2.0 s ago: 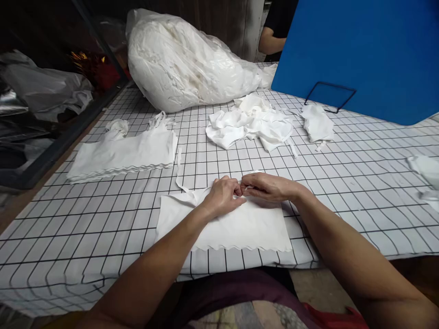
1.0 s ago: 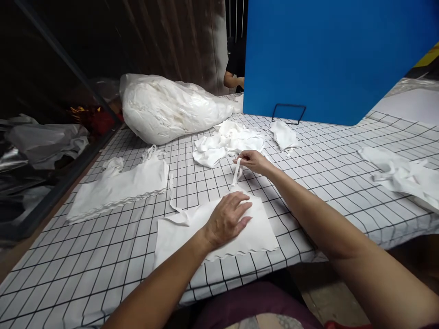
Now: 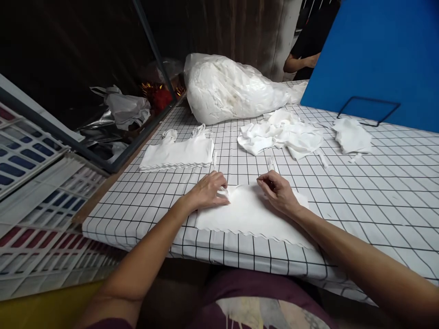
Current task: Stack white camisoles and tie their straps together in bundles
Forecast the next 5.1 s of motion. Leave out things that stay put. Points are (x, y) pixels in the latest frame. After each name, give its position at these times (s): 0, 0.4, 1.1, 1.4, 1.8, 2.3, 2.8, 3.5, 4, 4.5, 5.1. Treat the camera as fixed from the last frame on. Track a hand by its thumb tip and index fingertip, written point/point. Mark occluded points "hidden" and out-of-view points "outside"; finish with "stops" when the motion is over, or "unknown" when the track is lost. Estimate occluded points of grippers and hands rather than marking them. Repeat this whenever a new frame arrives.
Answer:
white camisole: (248, 212) (247, 209) (261, 215) (253, 216) (250, 219) (263, 217) (259, 220) (263, 215) (252, 213) stops
left hand: (230, 200)/(227, 190) (205, 181)/(200, 184) (213, 202)/(211, 199) (253, 200)/(252, 187) (254, 203)/(254, 189) (252, 201)/(255, 187) (250, 202)/(255, 186) (252, 201)/(250, 175) (232, 174)/(226, 158) (235, 179)/(231, 174) (240, 177)/(238, 180)
right hand: (262, 181)/(261, 183) (275, 189)/(276, 187) (308, 197)/(315, 196) (224, 168)/(239, 172) (216, 157)/(218, 160) (282, 211)/(271, 209) (247, 196)/(255, 198) (273, 151)/(263, 158) (239, 167)/(241, 174) (240, 166)/(244, 170) (240, 174)/(241, 175)

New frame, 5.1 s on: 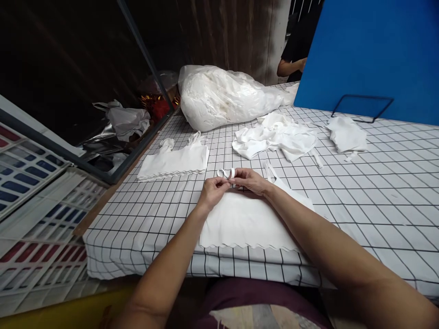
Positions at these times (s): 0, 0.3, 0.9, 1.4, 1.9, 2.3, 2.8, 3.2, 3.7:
left hand: (232, 184)/(231, 186) (230, 184)/(229, 187) (233, 204)/(230, 204) (234, 205)/(229, 205) (234, 203)/(229, 202) (230, 203)/(223, 196) (219, 236)/(225, 218) (235, 228)/(236, 206) (227, 228)/(230, 205)
right hand: (231, 181)/(233, 181) (230, 183)/(235, 182) (236, 198)/(242, 192) (235, 202)/(240, 196) (227, 195)/(229, 192) (226, 185)/(224, 178) (230, 166)/(227, 158) (219, 165)/(216, 161) (273, 214)/(263, 196)

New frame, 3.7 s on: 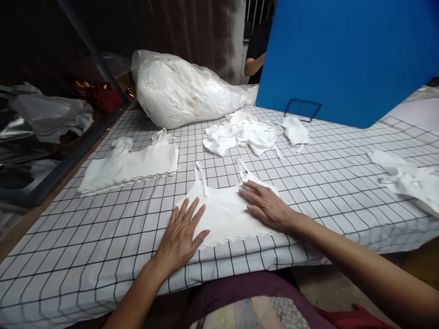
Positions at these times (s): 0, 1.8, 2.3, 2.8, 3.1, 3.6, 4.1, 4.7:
white camisole: (226, 215) (226, 235) stops
white camisole: hidden (385, 122) (415, 107) (331, 131) (294, 123) (247, 228) (244, 226) (232, 224)
left hand: (206, 231)/(207, 206) (303, 172)/(298, 172) (328, 176)/(314, 170) (254, 129)/(254, 130) (207, 114)/(204, 110) (219, 214)/(217, 211) (233, 193)/(225, 197) (192, 195)/(186, 197)
right hand: (249, 207)/(238, 191) outside unknown

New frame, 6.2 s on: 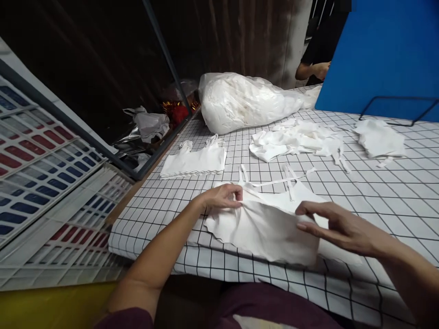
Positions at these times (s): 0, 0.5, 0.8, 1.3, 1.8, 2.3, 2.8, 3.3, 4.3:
white camisole: (264, 228) (254, 206) (254, 206) (254, 207) (254, 206) (232, 208) (238, 214) (233, 213) (269, 107)
left hand: (241, 206)/(238, 202) (218, 196)/(210, 199) (216, 208)/(207, 214) (219, 221)/(214, 222) (215, 212)/(211, 217) (192, 187)/(187, 188) (186, 237)/(186, 235) (202, 206)/(197, 209) unknown
right hand: (299, 222)/(297, 220) (307, 208)/(314, 216) (291, 222)/(306, 227) (288, 234)/(300, 225) (294, 225)/(302, 227) (278, 214)/(278, 213) (296, 231)/(298, 231) (273, 199)/(280, 203) (341, 79)/(340, 81)

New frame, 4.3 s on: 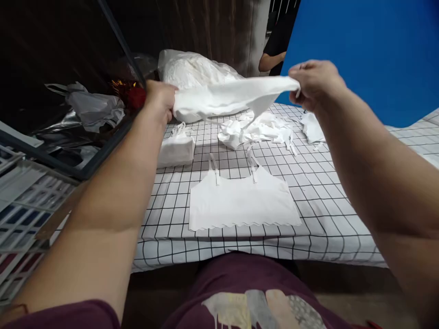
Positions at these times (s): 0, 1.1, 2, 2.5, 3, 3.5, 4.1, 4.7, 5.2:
white camisole: (233, 96) (238, 198) (241, 200) (240, 201) (237, 204) stops
right hand: (290, 75)/(290, 77) (286, 199)/(290, 193) (297, 202)/(296, 201) (296, 200)/(295, 196) (281, 174)/(278, 177) (254, 152)/(254, 152) (261, 100)/(260, 100) (236, 145)/(236, 145) (270, 159)/(279, 158)

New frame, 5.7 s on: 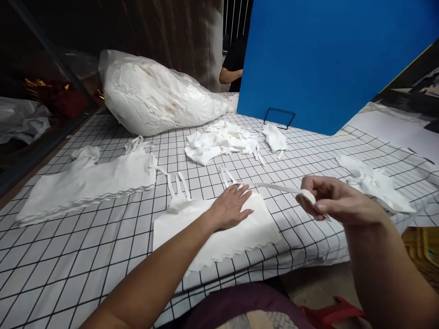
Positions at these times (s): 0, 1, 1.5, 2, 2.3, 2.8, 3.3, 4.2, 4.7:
left hand: (254, 211)/(252, 192) (254, 210)/(251, 188) (253, 209)/(251, 184) (251, 209)/(249, 184) (250, 208)/(248, 185) (244, 190)/(245, 177) (235, 181)/(234, 185) (236, 188)/(237, 191) (233, 190)/(234, 193)
right hand: (311, 206)/(308, 201) (256, 196)/(262, 199) (321, 229)/(312, 234) (315, 218)/(304, 218) (286, 191)/(280, 195) (243, 165)/(245, 167) (238, 169)/(236, 169) (242, 168)/(241, 168) (238, 188)/(238, 190)

